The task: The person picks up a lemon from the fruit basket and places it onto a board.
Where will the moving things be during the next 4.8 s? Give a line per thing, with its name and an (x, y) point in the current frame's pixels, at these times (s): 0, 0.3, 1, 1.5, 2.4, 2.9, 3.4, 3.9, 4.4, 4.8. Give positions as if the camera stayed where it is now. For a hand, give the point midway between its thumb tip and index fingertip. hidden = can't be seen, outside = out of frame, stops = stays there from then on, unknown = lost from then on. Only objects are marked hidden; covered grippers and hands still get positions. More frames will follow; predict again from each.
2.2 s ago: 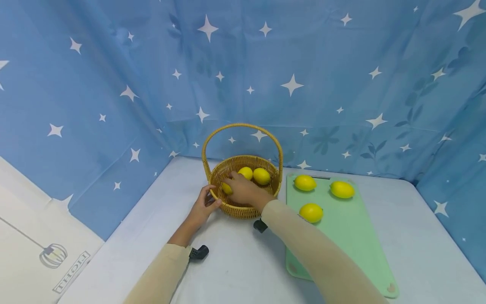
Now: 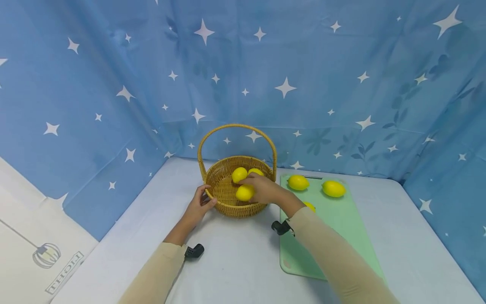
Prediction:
yellow lemon: (245, 193) (248, 191) (259, 189) (271, 190) (295, 193) (311, 196) (321, 200) (332, 207) (339, 213) (343, 214)
right hand: (247, 193) (250, 192) (262, 190) (274, 190) (298, 194) (314, 196) (324, 199) (336, 207) (343, 213) (347, 215)

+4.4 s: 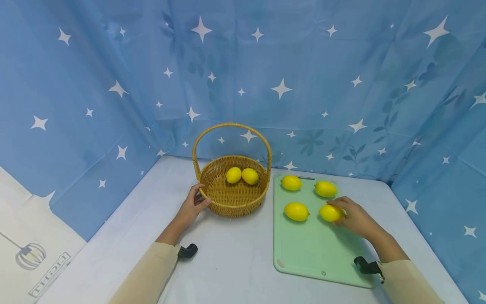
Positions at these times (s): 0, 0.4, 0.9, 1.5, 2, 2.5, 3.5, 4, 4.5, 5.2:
right hand: (334, 213) (339, 215) (339, 216) (337, 215) (334, 216) (333, 215) (312, 206) (294, 206) (276, 199) (255, 193)

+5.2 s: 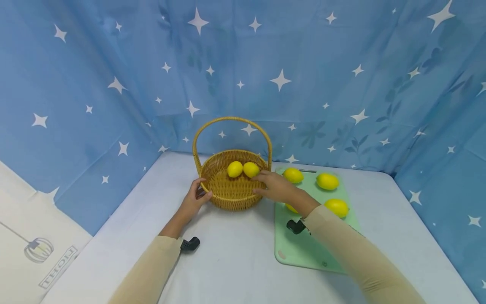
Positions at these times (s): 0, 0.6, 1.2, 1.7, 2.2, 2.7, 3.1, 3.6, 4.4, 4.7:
yellow lemon: (251, 170) (251, 170) (251, 170) (251, 170) (248, 166) (244, 171) (242, 178) stops
right hand: (256, 186) (254, 183) (248, 181) (246, 176) (246, 173) (243, 173) (244, 176) (244, 176) (243, 180) (244, 180)

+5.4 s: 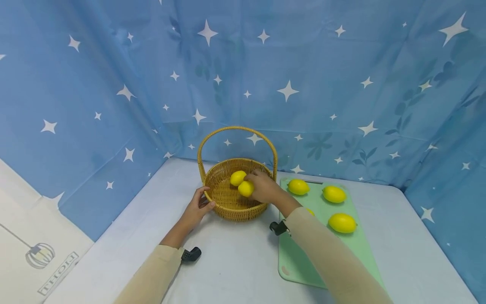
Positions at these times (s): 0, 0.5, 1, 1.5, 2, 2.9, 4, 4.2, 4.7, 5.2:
yellow lemon: (246, 188) (250, 187) (258, 193) (265, 200) (272, 205) (287, 224) (301, 242) (301, 245) (302, 247) (302, 249)
right hand: (249, 190) (253, 188) (259, 194) (267, 201) (273, 208) (288, 226) (302, 244) (303, 248) (304, 250) (304, 252)

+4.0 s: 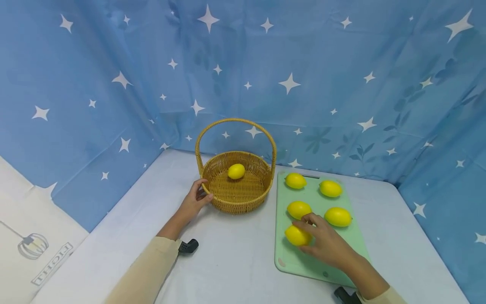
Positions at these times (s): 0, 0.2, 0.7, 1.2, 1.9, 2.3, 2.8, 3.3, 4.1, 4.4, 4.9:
right hand: (299, 237) (300, 241) (300, 243) (301, 245) (299, 239) (295, 237) (277, 231) (262, 207) (244, 190) (243, 185) (237, 186)

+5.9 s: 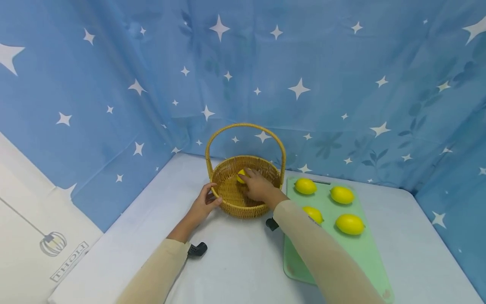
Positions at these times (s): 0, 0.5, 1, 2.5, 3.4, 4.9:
yellow lemon: (242, 177) (243, 182) (242, 184) (244, 186) (249, 187) (261, 192)
right hand: (245, 183) (248, 183) (247, 184) (247, 184) (253, 186) (263, 193)

